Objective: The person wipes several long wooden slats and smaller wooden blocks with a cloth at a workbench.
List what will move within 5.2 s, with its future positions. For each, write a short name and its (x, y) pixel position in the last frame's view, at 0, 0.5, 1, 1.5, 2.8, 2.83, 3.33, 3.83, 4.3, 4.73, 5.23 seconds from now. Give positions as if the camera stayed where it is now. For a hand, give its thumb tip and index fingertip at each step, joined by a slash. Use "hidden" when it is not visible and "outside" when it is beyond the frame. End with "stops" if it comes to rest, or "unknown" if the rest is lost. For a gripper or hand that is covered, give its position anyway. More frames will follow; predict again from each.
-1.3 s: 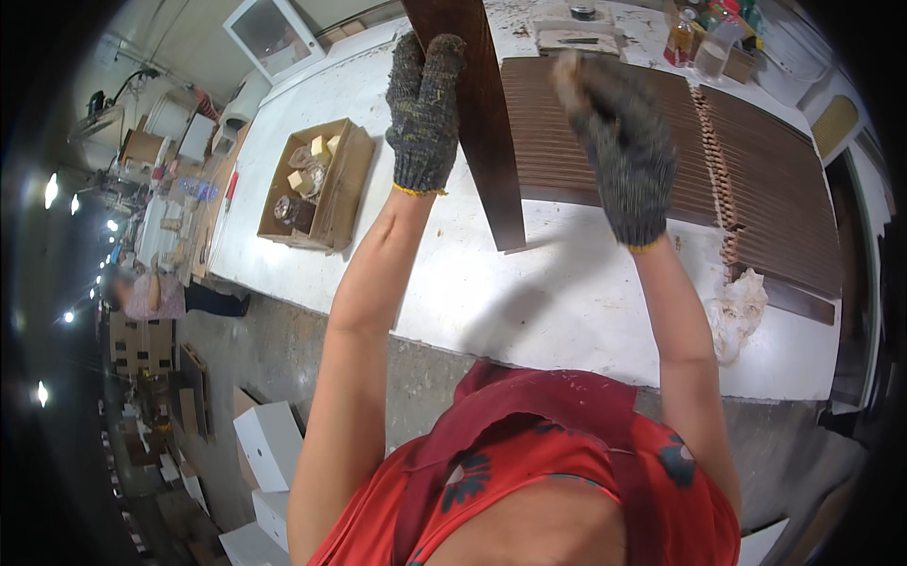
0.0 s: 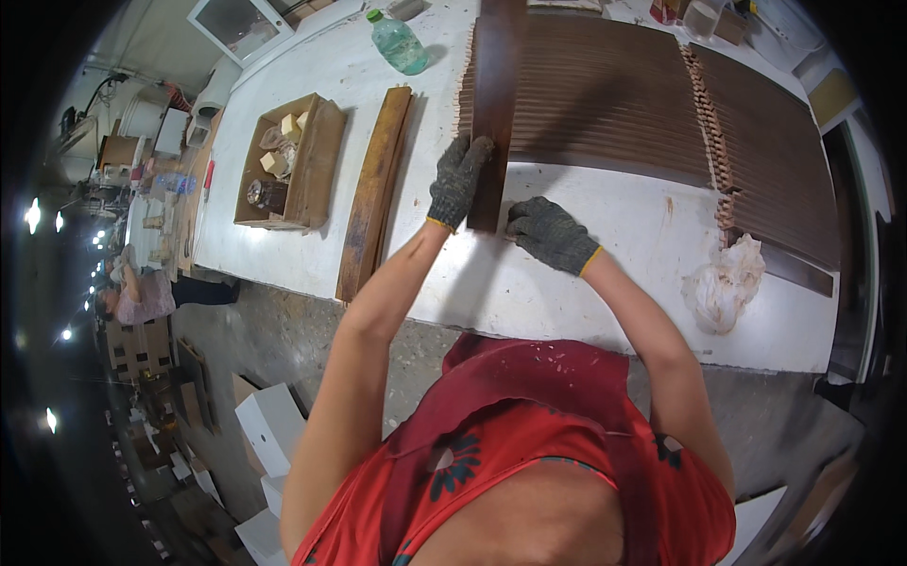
long brown wooden slat with dowels: (496, 85) (547, 154) (551, 168) (554, 168) (525, 161) (523, 160) (521, 168) (494, 162) (492, 163) (466, 192) (356, 179)
small brown sanding pad: (512, 226) (607, 259) (590, 270) (597, 282) (526, 253) (525, 253) (549, 266) (599, 276) (493, 279) (546, 214) (593, 254)
left hand: (488, 151)/(487, 141) (532, 174)/(547, 175) (552, 185)/(564, 179) (561, 187)/(561, 177) (513, 184)/(548, 176) (513, 185)/(547, 177) (522, 181)/(537, 185) (467, 173)/(512, 168) (462, 188)/(496, 182) (438, 215)/(483, 215) (371, 247)/(344, 216)
right hand: (516, 238)/(516, 233) (615, 266)/(617, 242) (593, 286)/(596, 262) (604, 303)/(592, 292) (536, 288)/(533, 267) (537, 290)/(532, 272) (560, 303)/(555, 280) (597, 296)/(602, 276) (511, 305)/(495, 289) (549, 226)/(555, 207) (597, 256)/(602, 238)

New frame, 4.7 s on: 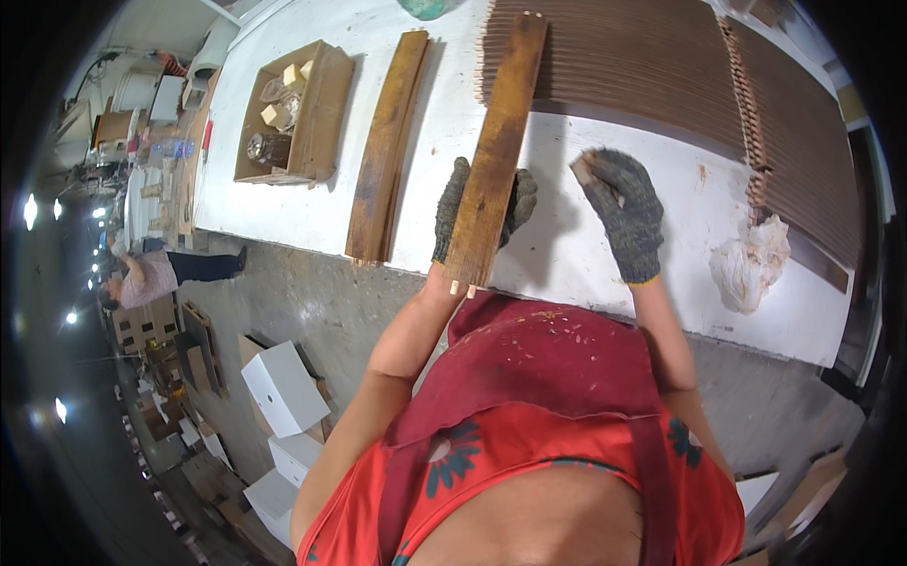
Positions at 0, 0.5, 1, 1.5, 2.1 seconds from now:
long brown wooden slat with dowels: (500, 139) (369, 124) (386, 134) stops
small brown sanding pad: (584, 170) (625, 217) (708, 179) (736, 180) (737, 199)
left hand: (463, 163)/(511, 166) (384, 198)/(354, 166) (389, 200)/(351, 164) (390, 192)/(352, 161) (529, 170)/(516, 117)
right hand: (586, 183)/(594, 163) (629, 219)/(634, 200) (726, 185)/(721, 170) (754, 186)/(751, 169) (753, 206)/(751, 185)

